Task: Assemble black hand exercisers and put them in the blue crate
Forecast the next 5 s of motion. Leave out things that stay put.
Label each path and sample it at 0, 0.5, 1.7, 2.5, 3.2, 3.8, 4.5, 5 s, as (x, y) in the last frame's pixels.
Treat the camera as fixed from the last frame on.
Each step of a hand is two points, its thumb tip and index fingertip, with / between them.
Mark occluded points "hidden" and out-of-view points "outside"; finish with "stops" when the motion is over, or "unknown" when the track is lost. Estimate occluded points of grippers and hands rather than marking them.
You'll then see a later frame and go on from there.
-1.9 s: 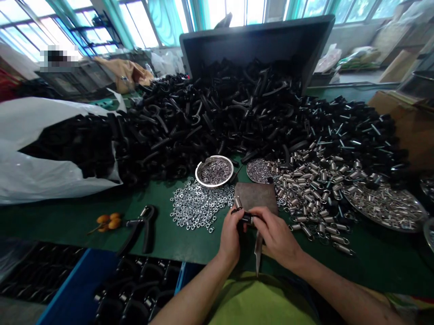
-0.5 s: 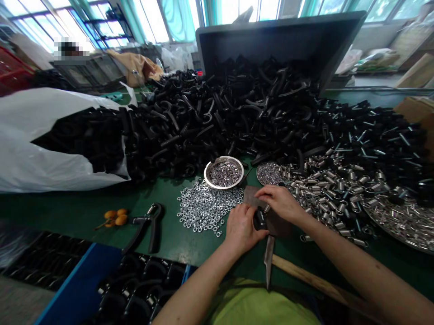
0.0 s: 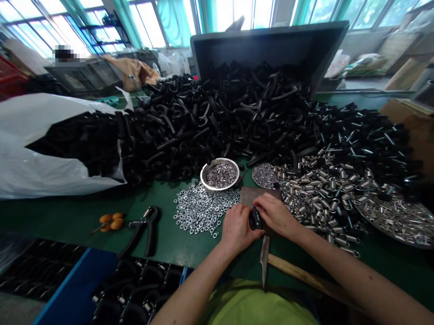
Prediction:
wooden-handled hammer: (302, 275) (302, 275) (302, 275) (302, 275) (311, 266) (293, 223) (294, 270) (304, 266)
black exerciser handle with spring: (255, 218) (257, 220) (249, 222) (255, 220) (256, 219) (255, 218) (257, 219) (274, 232)
left hand: (262, 233)/(253, 212) (263, 234)/(259, 208) (239, 205)/(250, 211) (264, 233)/(259, 209) (263, 234)/(254, 212) (263, 234)/(254, 213) (270, 232)/(254, 214) (203, 172)/(204, 166)
right hand: (259, 207)/(253, 209) (265, 180)/(263, 180) (270, 208)/(269, 209) (263, 215)/(262, 214) (313, 270)/(295, 253) (301, 235)/(291, 210) (288, 256)/(282, 233) (272, 214)/(268, 214)

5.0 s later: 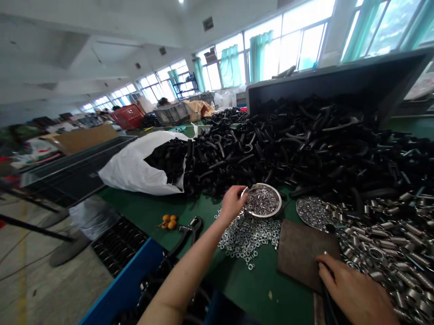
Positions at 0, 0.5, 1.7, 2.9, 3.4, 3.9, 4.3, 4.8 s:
black exerciser handle with spring: (328, 293) hidden outside (316, 311) (311, 279) (311, 279) (311, 279) (313, 285)
black hooked exerciser handle: hidden (219, 150) (296, 281) (292, 268) (286, 266) stops
left hand: (246, 195)/(247, 190) (226, 152)/(222, 147) outside/(322, 289) (317, 294)/(302, 245) (261, 205)/(262, 203) (258, 199)/(259, 199) (266, 211)/(265, 213) (295, 250)/(294, 253)

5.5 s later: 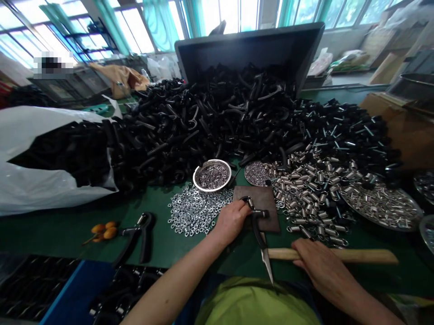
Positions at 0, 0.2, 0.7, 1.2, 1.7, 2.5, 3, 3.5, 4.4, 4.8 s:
wooden-handled hammer: (315, 255) (323, 262) (280, 208) (293, 225) (321, 262) (312, 255) stops
black exerciser handle with spring: (256, 227) (260, 226) (260, 223) (262, 226) (250, 212) (260, 227) stops
black hooked exerciser handle: (243, 208) (244, 207) (244, 206) (243, 211) (241, 204) (243, 219) (243, 219) (243, 219) (240, 225) (240, 224)
left hand: (250, 212)/(249, 211) (248, 217)/(251, 210) (246, 221)/(251, 209) (246, 222)/(245, 210) (244, 213)/(243, 204) (249, 184)/(250, 180) (252, 170)/(252, 171) (255, 174)/(254, 174) (253, 208)/(250, 207) (255, 212)/(252, 210)
right hand: (300, 260)/(296, 259) (309, 263)/(299, 260) (272, 204)/(264, 194) (288, 224)/(275, 208) (312, 259)/(297, 240) (266, 176)/(264, 178) (266, 170)/(263, 170) (257, 193)/(256, 195) (253, 197)/(250, 193) (303, 251)/(295, 246)

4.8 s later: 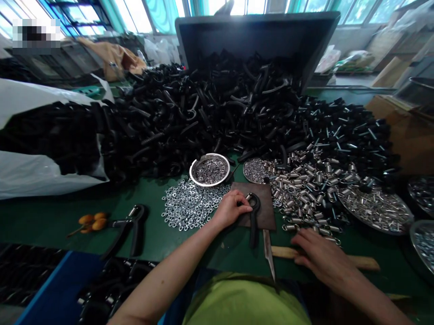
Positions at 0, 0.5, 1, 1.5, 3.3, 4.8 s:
wooden-handled hammer: (309, 256) (305, 218) (282, 199) (306, 219) (271, 257) (320, 269)
black exerciser handle with spring: (254, 226) (253, 225) (254, 225) (253, 226) (136, 229) (136, 229)
black hooked exerciser handle: (236, 221) (234, 221) (235, 220) (237, 213) (115, 236) (115, 236)
left hand: (252, 209)/(249, 208) (252, 210)/(248, 208) (252, 209)/(248, 208) (245, 218)/(238, 205) (203, 166)/(202, 163) (220, 207)/(227, 205)
right hand: (297, 250)/(290, 245) (306, 223)/(293, 205) (282, 204)/(274, 190) (293, 221)/(283, 200) (277, 247)/(270, 235) (295, 217)/(294, 214)

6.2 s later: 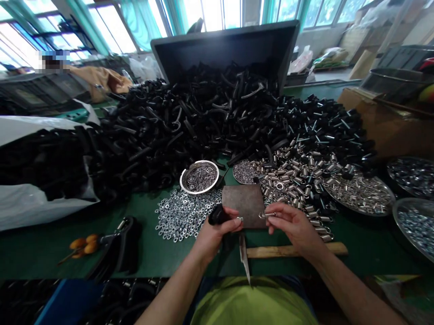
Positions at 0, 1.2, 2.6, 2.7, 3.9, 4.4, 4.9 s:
black exerciser handle: (218, 216) (241, 231) (243, 230) (244, 232) (227, 226) (227, 225) (229, 212)
steel coil spring: (269, 216) (249, 226) (248, 222) (253, 221) (219, 209) (226, 208) (232, 208)
left hand: (239, 220)/(235, 215) (263, 240)/(259, 232) (254, 230)/(253, 234) (249, 228)/(251, 238) (222, 214)/(224, 216) unknown
right hand: (269, 219)/(266, 215) (250, 225)/(241, 223) (252, 220)/(249, 225) (253, 202)/(250, 205) (235, 223)/(229, 210) (233, 220)/(231, 211) (229, 197)/(230, 201)

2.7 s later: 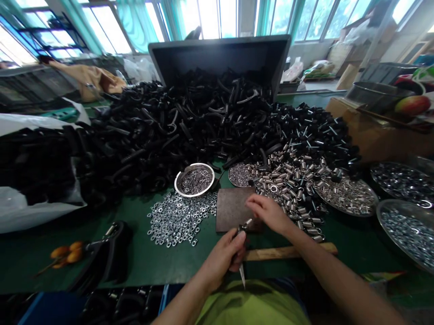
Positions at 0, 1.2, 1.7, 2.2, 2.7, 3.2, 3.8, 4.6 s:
black exerciser handle: (240, 235) (223, 229) (223, 227) (225, 215) (230, 215) stops
steel coil spring: (248, 223) (215, 212) (222, 211) (228, 211) hidden hidden (233, 212) (234, 205)
left hand: (244, 230)/(247, 240) (218, 217)/(220, 218) unknown
right hand: (248, 204)/(245, 207) (230, 225)/(225, 212) (229, 223)/(227, 214) (225, 200)/(226, 204) (200, 180)/(200, 182) (195, 182)/(196, 178) (234, 206)/(226, 203) (241, 181)/(238, 181)

